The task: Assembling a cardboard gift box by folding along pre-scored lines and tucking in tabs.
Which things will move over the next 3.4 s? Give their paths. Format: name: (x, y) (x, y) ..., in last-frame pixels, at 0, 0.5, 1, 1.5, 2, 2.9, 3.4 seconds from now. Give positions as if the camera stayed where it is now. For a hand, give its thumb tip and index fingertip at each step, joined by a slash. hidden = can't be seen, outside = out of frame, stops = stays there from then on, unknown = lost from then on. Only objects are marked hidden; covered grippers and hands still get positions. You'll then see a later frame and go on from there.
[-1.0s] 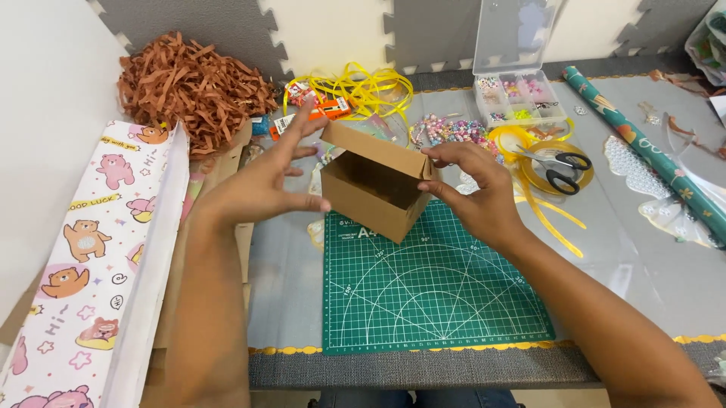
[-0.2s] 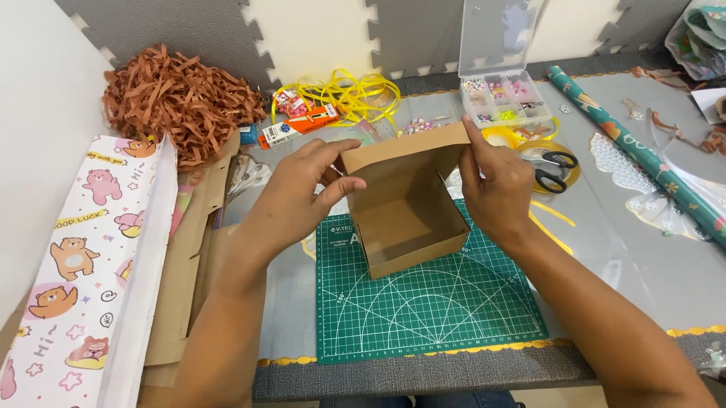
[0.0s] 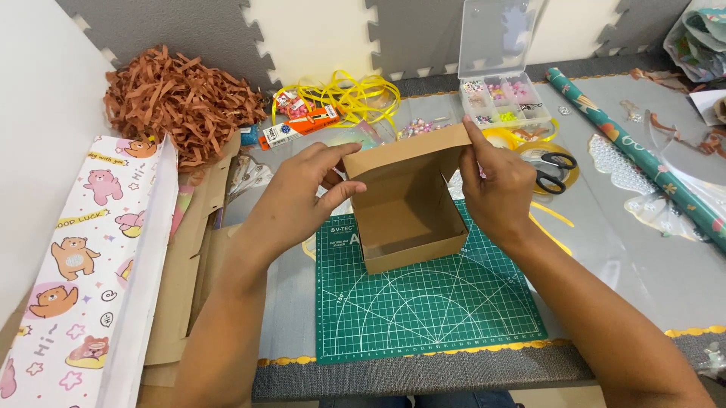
brown cardboard box: (407, 203) (404, 204) (397, 203) (398, 220) (396, 227) (372, 227) (368, 229)
left hand: (361, 184)/(358, 146) (354, 157)/(367, 137) (356, 175)/(340, 116) (341, 172)/(342, 185) (325, 196)/(325, 188) (307, 202)/(316, 174) (307, 202)/(311, 173)
right hand: (467, 149)/(468, 121) (470, 137)/(453, 107) (462, 143)/(447, 112) (473, 140)/(451, 127) (433, 151)/(430, 141) (407, 203)/(409, 159) (406, 204)/(406, 157)

